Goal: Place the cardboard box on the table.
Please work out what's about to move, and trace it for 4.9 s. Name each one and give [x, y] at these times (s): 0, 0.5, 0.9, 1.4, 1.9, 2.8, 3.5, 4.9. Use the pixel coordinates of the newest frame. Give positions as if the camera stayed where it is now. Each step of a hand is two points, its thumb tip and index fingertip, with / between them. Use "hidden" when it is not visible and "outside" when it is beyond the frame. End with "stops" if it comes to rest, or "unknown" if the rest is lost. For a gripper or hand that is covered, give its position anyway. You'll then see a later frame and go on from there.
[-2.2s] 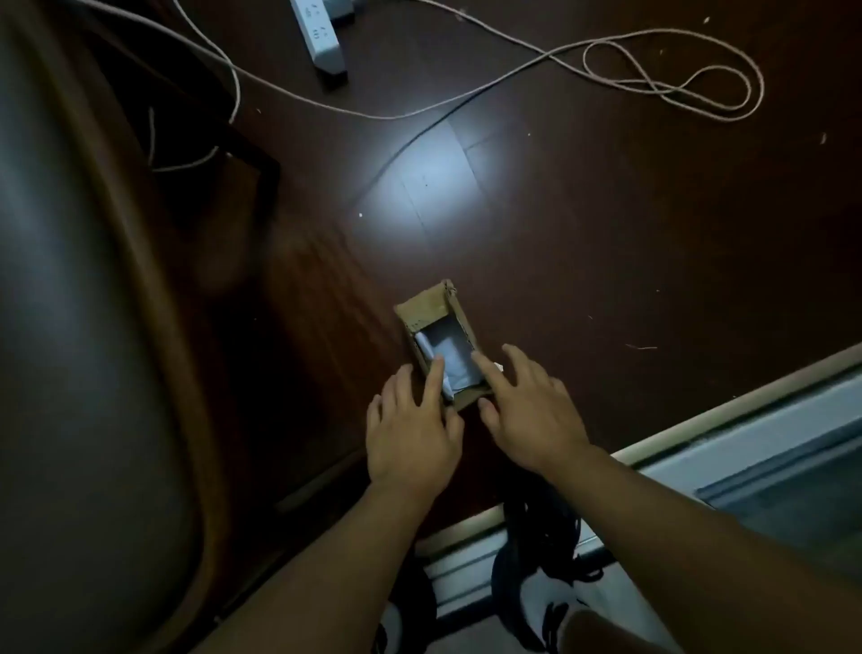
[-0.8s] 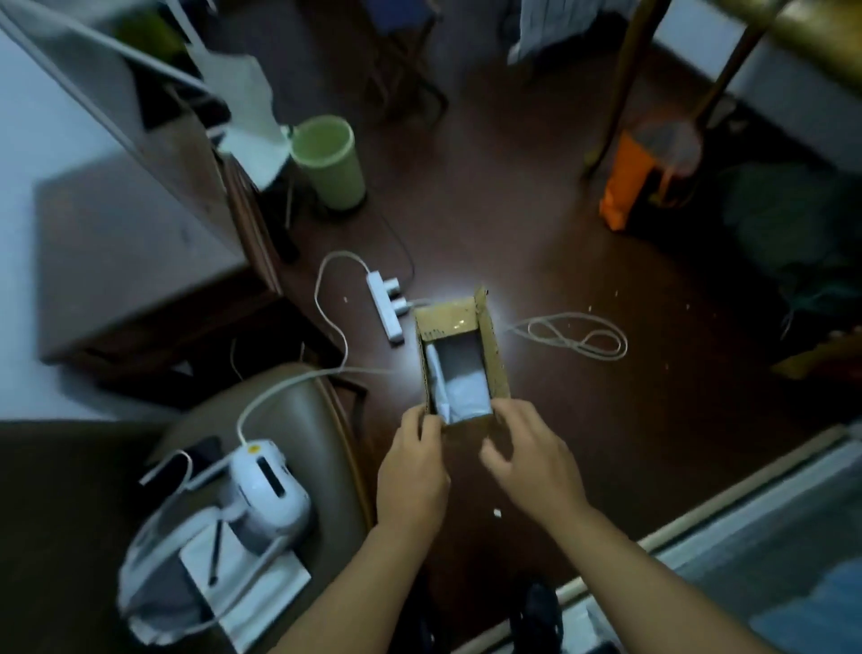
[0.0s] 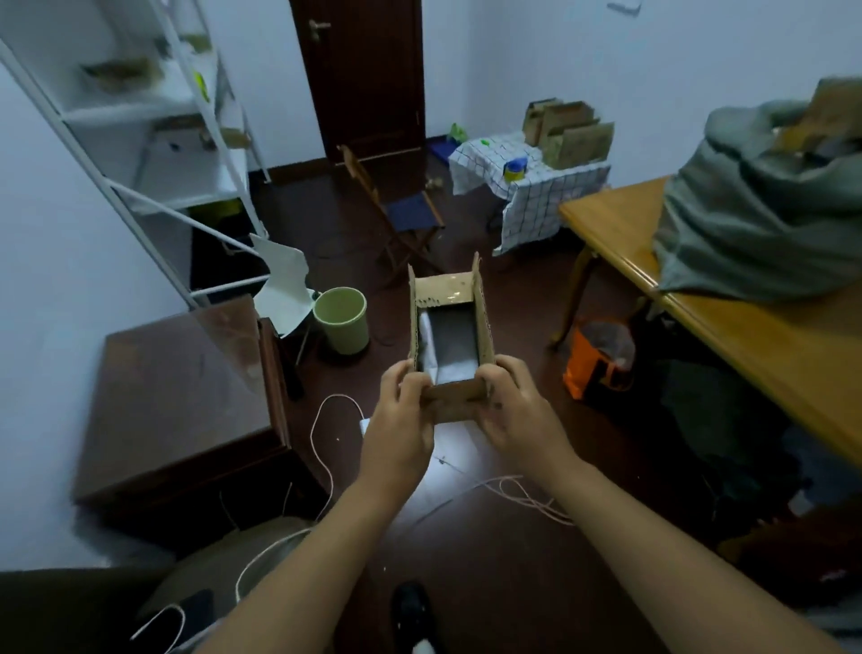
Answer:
small cardboard box with white label: [450, 344] [460, 245] [477, 193] [470, 152] [461, 117] [480, 98] [501, 105] [516, 125]
left hand: [424, 413]/[427, 389] [420, 264]/[427, 247] [451, 187]/[449, 150] [444, 110]/[446, 119] [441, 84]/[443, 81] [464, 60]/[462, 56] [490, 68]/[487, 59] [505, 79]/[510, 76]
right hand: [474, 408]/[476, 374] [499, 204]/[519, 197] [525, 137]/[515, 155] [513, 121]/[503, 127] [485, 85]/[485, 87] [498, 67]/[498, 61] [521, 71]/[528, 68] [523, 92]/[530, 92]

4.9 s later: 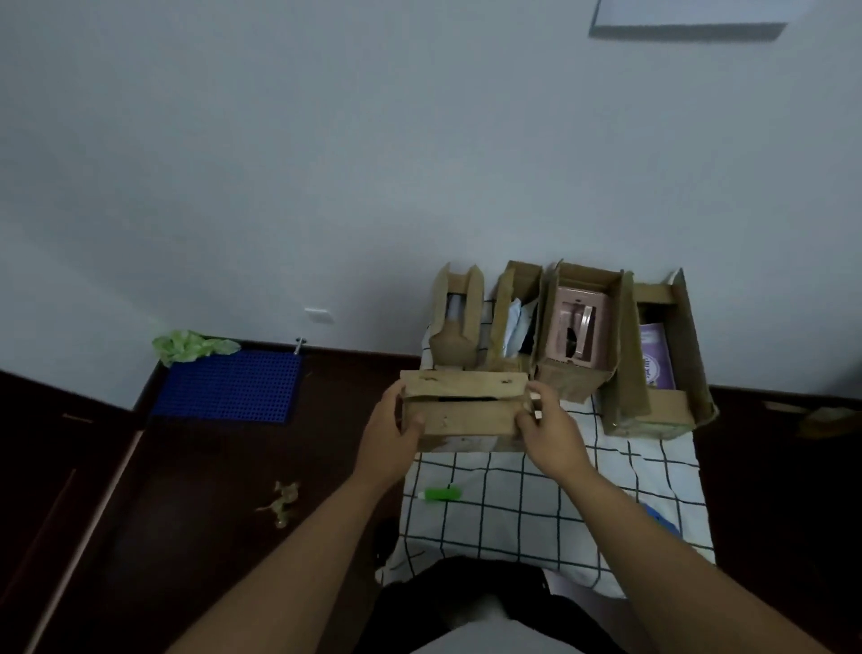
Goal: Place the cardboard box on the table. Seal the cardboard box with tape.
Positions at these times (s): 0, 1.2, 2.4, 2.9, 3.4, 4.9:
small cardboard box with white label: [466, 407] [480, 433] [473, 435] stops
blue tape dispenser: [660, 519] [660, 519] [665, 555] [663, 554] [626, 503] [507, 458]
left hand: [420, 414]/[405, 376] [456, 448]/[459, 410] [637, 551]/[650, 507] [614, 538]/[626, 498] [593, 442]/[601, 428] [443, 410]/[447, 410]
right hand: [522, 411]/[524, 382] [503, 455]/[520, 444] [656, 579]/[675, 567] [660, 580]/[663, 567] [628, 536]/[632, 535] [504, 442]/[528, 467]

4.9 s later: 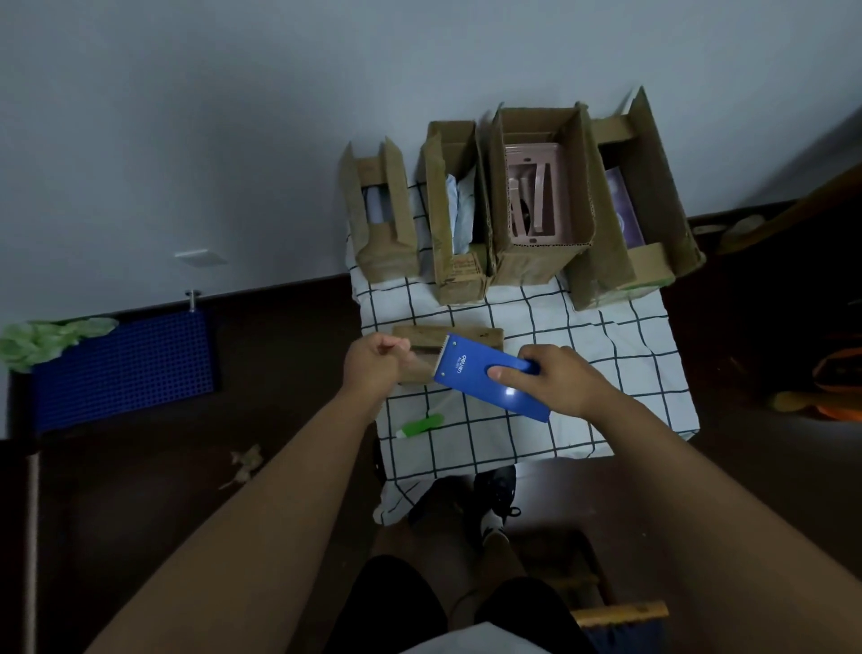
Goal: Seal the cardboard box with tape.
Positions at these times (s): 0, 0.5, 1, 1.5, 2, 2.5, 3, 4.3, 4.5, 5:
blue tape dispenser: [492, 378] [499, 358] [486, 340] [479, 343] [479, 346] [476, 344] [474, 346] [514, 349] [523, 350] [526, 349]
left hand: [402, 345]/[407, 344] [382, 340]/[385, 340] [381, 348]/[386, 343] [387, 352]/[391, 350] [386, 355]/[390, 357] [386, 358]/[390, 359] [394, 356]/[395, 349] [463, 389]/[427, 334] [461, 387]/[426, 333] [498, 388]/[466, 323]
right hand: [491, 368]/[525, 387] [492, 351]/[532, 360] [473, 337]/[507, 340] [466, 341]/[496, 340] [468, 343]/[496, 339] [467, 341]/[496, 338] [464, 343]/[496, 343] [509, 345]/[526, 347] [520, 344]/[536, 347] [523, 346]/[539, 349]

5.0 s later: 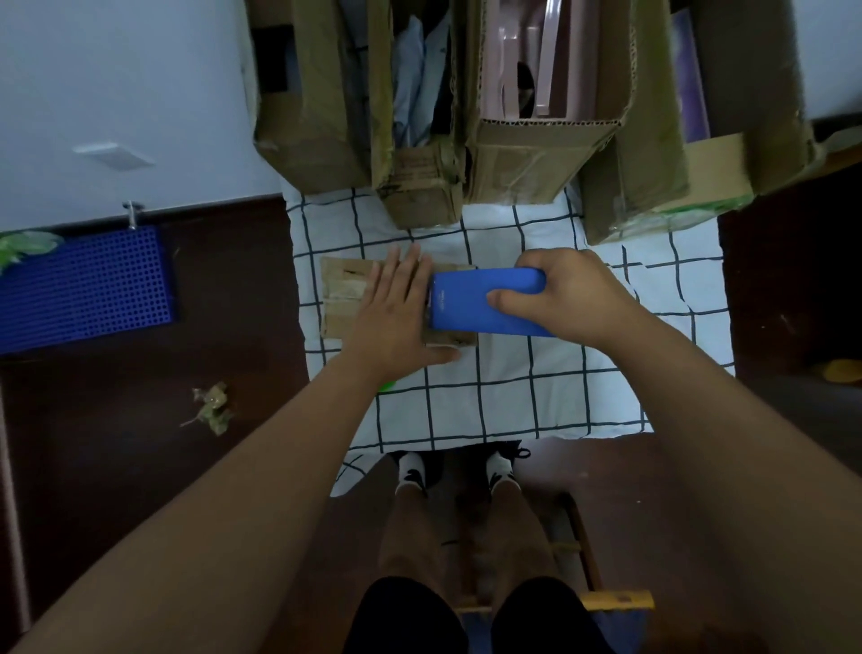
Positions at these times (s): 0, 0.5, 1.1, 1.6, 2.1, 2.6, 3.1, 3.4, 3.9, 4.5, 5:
small cardboard box with white label: [397, 302] [399, 301] [405, 303] [408, 302] [405, 303] [406, 299] [403, 303] [415, 296] [418, 315] [441, 304] [447, 311]
blue tape dispenser: [489, 301] [531, 299] [531, 303] [555, 303] [540, 302] [560, 317] [559, 304] [569, 295] [539, 315] [547, 293] [509, 290]
left hand: [461, 348]/[422, 254] [468, 345]/[418, 259] [496, 340]/[459, 259] [482, 334]/[455, 267] [481, 334]/[456, 266] [484, 300]/[457, 263] [471, 297]/[452, 246] [466, 363]/[502, 319] [465, 384]/[440, 332] [485, 373]/[436, 310] [484, 382]/[442, 307]
right hand: [493, 293]/[519, 298] [538, 291]/[567, 298] [536, 296]/[562, 301] [567, 296]/[591, 301] [545, 298]/[569, 301] [567, 312]/[599, 323] [567, 299]/[595, 316] [576, 291]/[606, 309] [546, 308]/[580, 331] [560, 290]/[599, 329] [521, 283]/[551, 311]

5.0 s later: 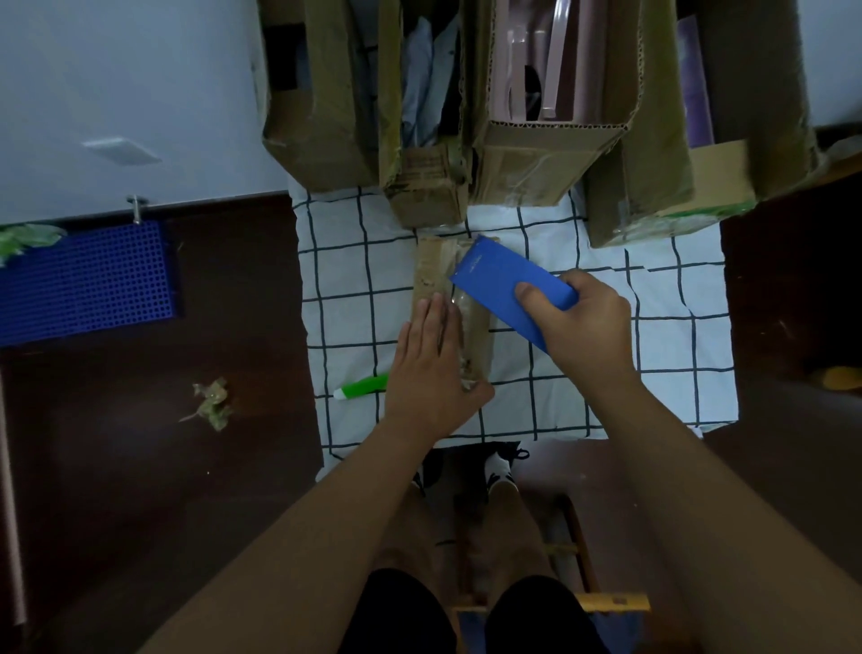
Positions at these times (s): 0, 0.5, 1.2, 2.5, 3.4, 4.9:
small cardboard box with white label: [451, 310] [449, 312] [450, 309] [460, 325] [430, 321] [430, 321]
blue tape dispenser: [513, 291] [535, 292] [535, 316] [582, 292] [586, 328] [574, 337]
left hand: [487, 382]/[446, 307] [482, 389]/[450, 341] [461, 420]/[449, 369] [492, 378]/[498, 273] [541, 253]/[547, 271] [463, 268]/[471, 264]
right hand: [526, 284]/[555, 313] [549, 286]/[589, 324] [550, 313]/[580, 353] [603, 291]/[625, 338] [619, 339]/[632, 371] [610, 344]/[632, 371]

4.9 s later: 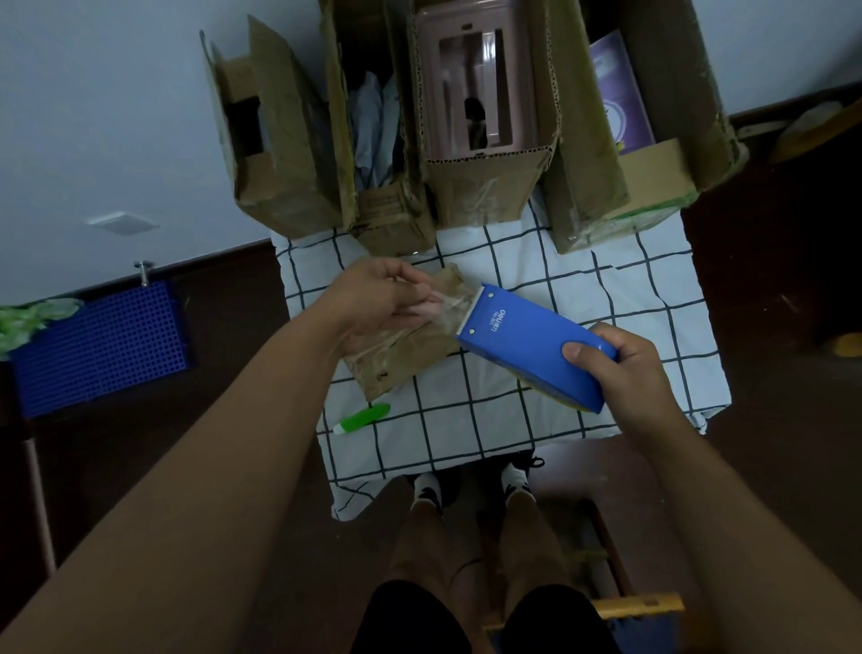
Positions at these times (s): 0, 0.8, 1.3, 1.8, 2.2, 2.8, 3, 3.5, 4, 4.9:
small cardboard box with white label: [404, 340] [404, 340] [404, 340] [404, 340] [404, 340] [414, 328] [412, 327] stops
blue tape dispenser: [535, 345] [569, 361] [542, 368] [540, 362] [536, 362] [529, 359] [530, 360] [554, 383] [534, 369] [585, 372]
left hand: [426, 293]/[432, 289] [466, 253]/[470, 251] [442, 254]/[447, 258] [438, 253]/[449, 261] [445, 256]/[453, 259] [462, 305]/[455, 264] [469, 298]/[451, 259] [466, 295]/[452, 254] [487, 300]/[452, 256] [494, 333]/[445, 249]
right hand: [567, 348]/[593, 371] [584, 361]/[624, 393] [555, 362]/[579, 401] [552, 352]/[575, 393] [546, 355]/[563, 393] [543, 356]/[563, 397] [544, 358]/[564, 395] [567, 384]/[590, 418] [545, 369]/[569, 405] [594, 369]/[617, 415]

